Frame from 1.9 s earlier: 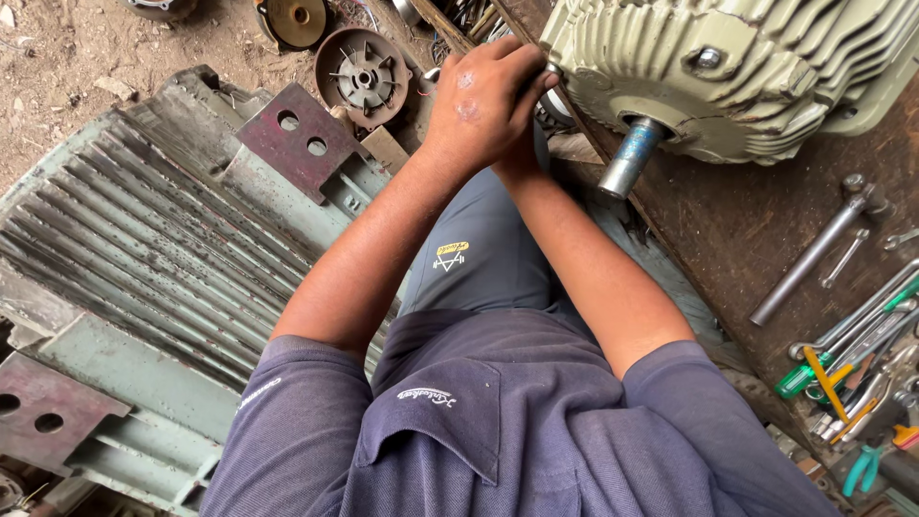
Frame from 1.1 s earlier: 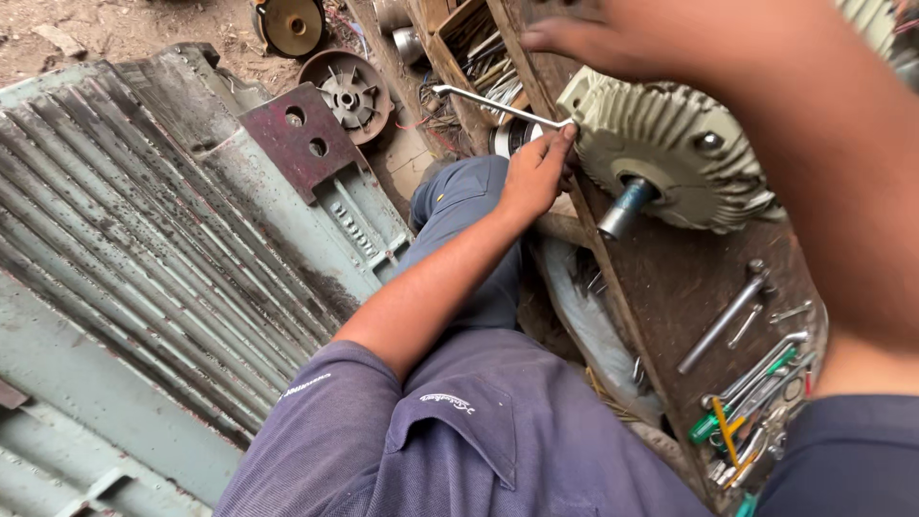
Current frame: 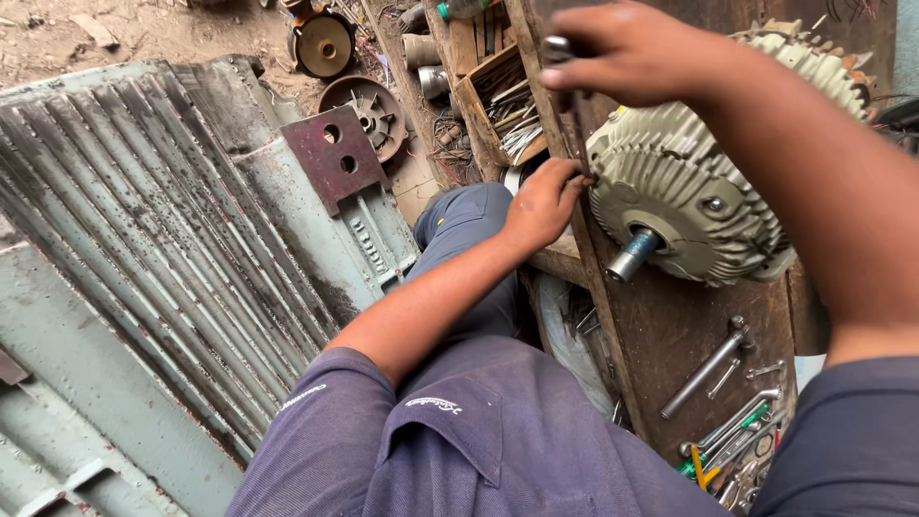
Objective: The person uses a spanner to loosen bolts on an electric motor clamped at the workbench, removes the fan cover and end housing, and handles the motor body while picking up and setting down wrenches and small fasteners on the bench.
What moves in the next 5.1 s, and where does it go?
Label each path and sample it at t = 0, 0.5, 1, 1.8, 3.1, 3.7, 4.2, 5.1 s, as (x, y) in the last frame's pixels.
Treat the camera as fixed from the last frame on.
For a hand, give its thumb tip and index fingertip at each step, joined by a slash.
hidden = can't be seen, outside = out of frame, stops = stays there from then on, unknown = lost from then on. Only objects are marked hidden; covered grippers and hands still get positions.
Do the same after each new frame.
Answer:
steel ring spanner: (577, 122) (650, 204) (652, 221) (543, 125) (545, 126) (556, 127) (567, 120) (633, 193)
left hand: (583, 180)/(583, 169) (581, 176)/(578, 165) (582, 173)/(574, 165) (584, 175)/(583, 171) (601, 181)/(598, 179) (596, 186)/(596, 147) (586, 186)/(601, 151) (570, 186)/(581, 160)
right hand: (555, 81)/(562, 76) (692, 245)/(703, 237) (687, 264)/(709, 258) (493, 77)/(476, 42) (501, 83)/(480, 69) (479, 100)/(490, 62) (521, 69)/(531, 56) (657, 289)/(698, 193)

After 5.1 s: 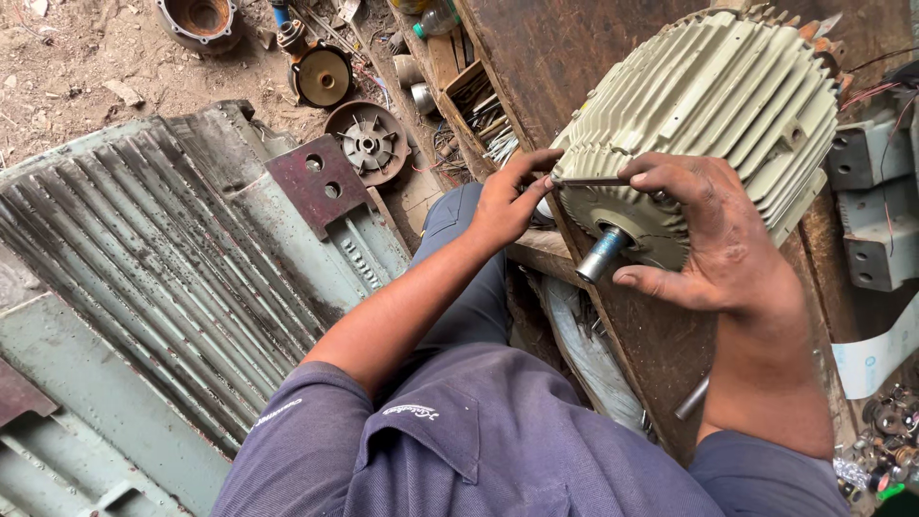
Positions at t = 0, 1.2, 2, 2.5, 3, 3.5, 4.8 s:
steel ring spanner: (600, 182) (585, 192) (582, 180) (575, 199) (576, 179) (570, 189) (578, 216)
left hand: (548, 182)/(556, 154) (526, 169)/(532, 148) (515, 150)/(522, 133) (502, 157)/(506, 139) (526, 137)/(518, 109) (515, 140)/(511, 122) (529, 170)/(530, 159)
right hand: (622, 279)/(643, 175) (644, 304)/(650, 218) (608, 237)/(646, 214) (626, 273)/(642, 239) (641, 213)/(648, 221) (627, 222)/(745, 212) (606, 256)/(621, 256)

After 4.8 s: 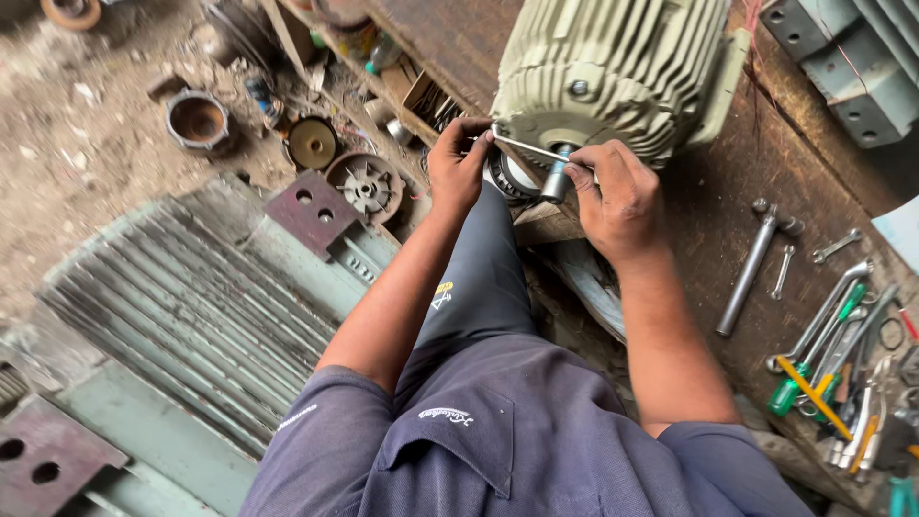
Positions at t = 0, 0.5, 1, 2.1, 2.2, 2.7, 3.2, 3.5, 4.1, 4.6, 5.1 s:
steel ring spanner: (540, 151) (472, 93) (456, 95) (497, 108) (506, 122) (525, 137) (515, 128) (512, 136) (525, 122) (536, 136) (548, 119)
left hand: (489, 135)/(488, 126) (508, 131)/(505, 128) (515, 127)/(509, 128) (499, 147)/(498, 130) (498, 152)/(497, 134) (491, 160)/(492, 141) (482, 151)/(483, 132) (479, 154)/(480, 137) (485, 141)/(491, 132) (483, 149)/(489, 139) (486, 135)/(494, 125)
right hand: (568, 166)/(579, 158) (416, 64)/(389, 20) (399, 64)/(373, 41) (514, 122)/(490, 60) (532, 148)/(503, 66) (582, 119)/(563, 107) (546, 166)/(542, 85) (568, 150)/(558, 97) (569, 109)/(558, 106) (645, 135)/(591, 135) (594, 85)/(597, 53)

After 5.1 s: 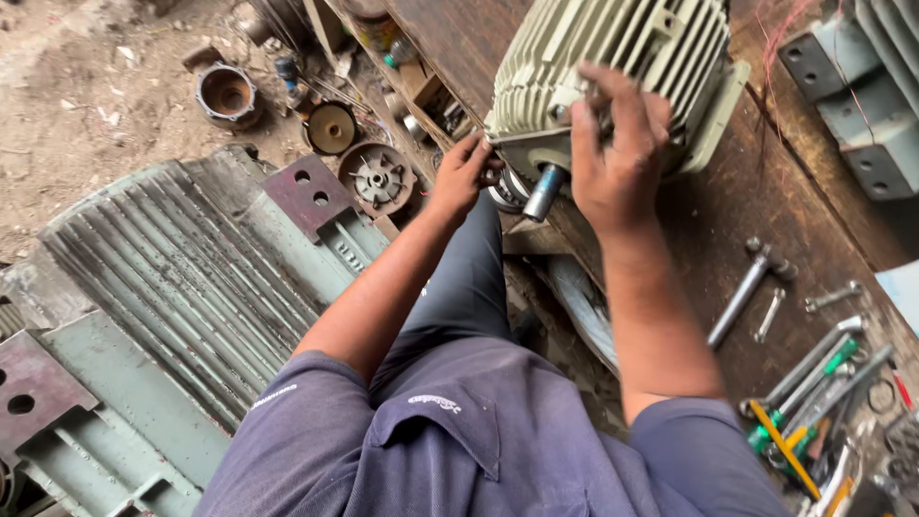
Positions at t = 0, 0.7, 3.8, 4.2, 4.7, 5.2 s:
steel ring spanner: (543, 134) (544, 153) (570, 88) (630, 130) (618, 164) (619, 158)
left hand: (487, 141)/(498, 133) (484, 151)/(494, 141) (544, 123)/(553, 80) (531, 121)/(555, 78) (523, 117)/(548, 80) (523, 110)/(547, 74)
right hand: (577, 104)/(585, 73) (590, 143)/(666, 81) (602, 46)/(605, 38) (762, 159)/(727, 159) (715, 237)/(687, 224) (680, 208)/(683, 185)

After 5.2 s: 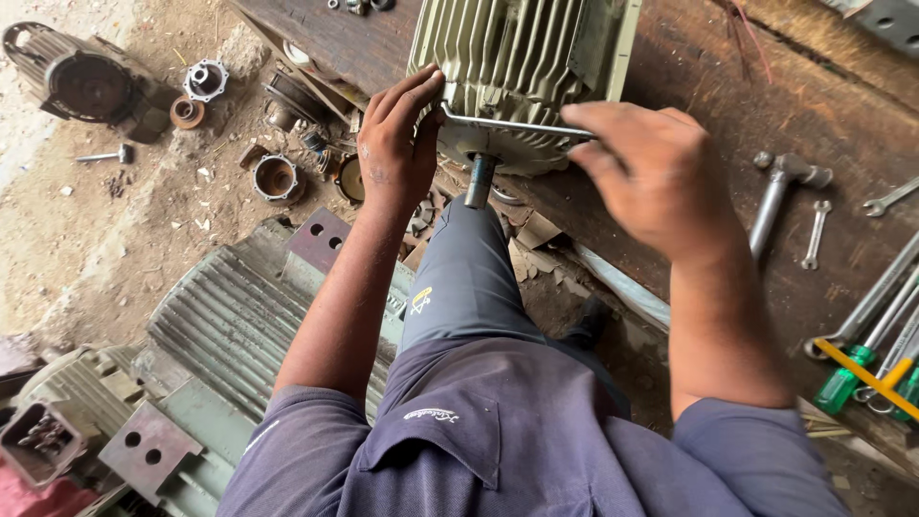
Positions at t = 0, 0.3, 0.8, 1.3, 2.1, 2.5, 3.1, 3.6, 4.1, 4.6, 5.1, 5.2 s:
steel ring spanner: (524, 126) (506, 125) (509, 150) (506, 169) (493, 160) (583, 224) (623, 179) (617, 175) (586, 168) (590, 170) (606, 172) (612, 176)
left hand: (438, 114)/(440, 76) (439, 116)/(441, 76) (444, 132)/(440, 89) (440, 135)/(437, 104) (426, 136)/(425, 104) (507, 207)/(498, 202) (554, 166)/(577, 183) (550, 166)/(577, 188) (553, 168)/(584, 193) (551, 170)/(582, 196) (554, 169)/(587, 187) (554, 169)/(585, 189)
right hand: (578, 156)/(583, 132) (528, 140)/(564, 140) (536, 167)/(563, 172) (533, 189)/(571, 183) (527, 177)/(555, 175) (619, 229)/(642, 231) (667, 188)/(702, 201) (681, 174)/(694, 194) (638, 189)/(660, 182) (652, 175)/(664, 171) (653, 174)/(686, 172) (653, 182)/(694, 177)

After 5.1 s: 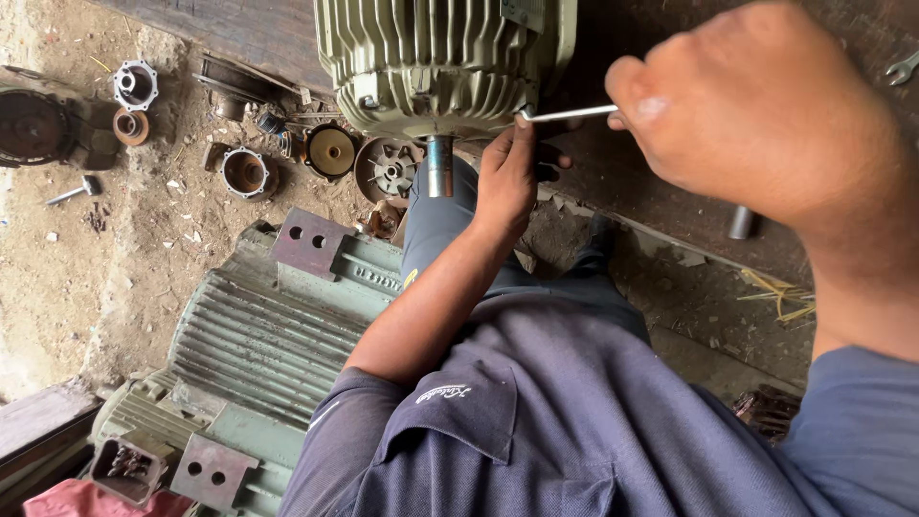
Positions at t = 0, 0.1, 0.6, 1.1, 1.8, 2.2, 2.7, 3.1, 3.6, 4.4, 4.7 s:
steel ring spanner: (579, 112) (587, 115) (578, 126) (565, 122) (568, 124) (555, 106) (532, 210) (559, 200) (529, 209) (504, 190) (508, 184)
pale green finned electric motor: (435, 55) (435, 55) (435, 55) (435, 55) (435, 55) (435, 55) (435, 55) (445, 100) (430, 110) (494, 137) (494, 137)
left hand: (521, 116)/(563, 124) (522, 116)/(561, 127) (507, 118)/(543, 140) (502, 110)/(535, 134) (511, 112)/(549, 130) (509, 94)/(541, 111) (475, 187)/(478, 172) (472, 126)/(465, 144) (414, 168)/(420, 173) (464, 164)/(481, 153) (474, 150)/(487, 150)
right hand: (630, 115)/(669, 105) (633, 120)/(679, 106) (616, 143)/(640, 127) (597, 135)/(613, 130) (595, 127)/(611, 130) (577, 117)/(589, 119) (562, 223)/(569, 214) (587, 216)/(594, 209) (558, 225)/(564, 216) (525, 218)/(533, 217) (526, 217)/(535, 211)

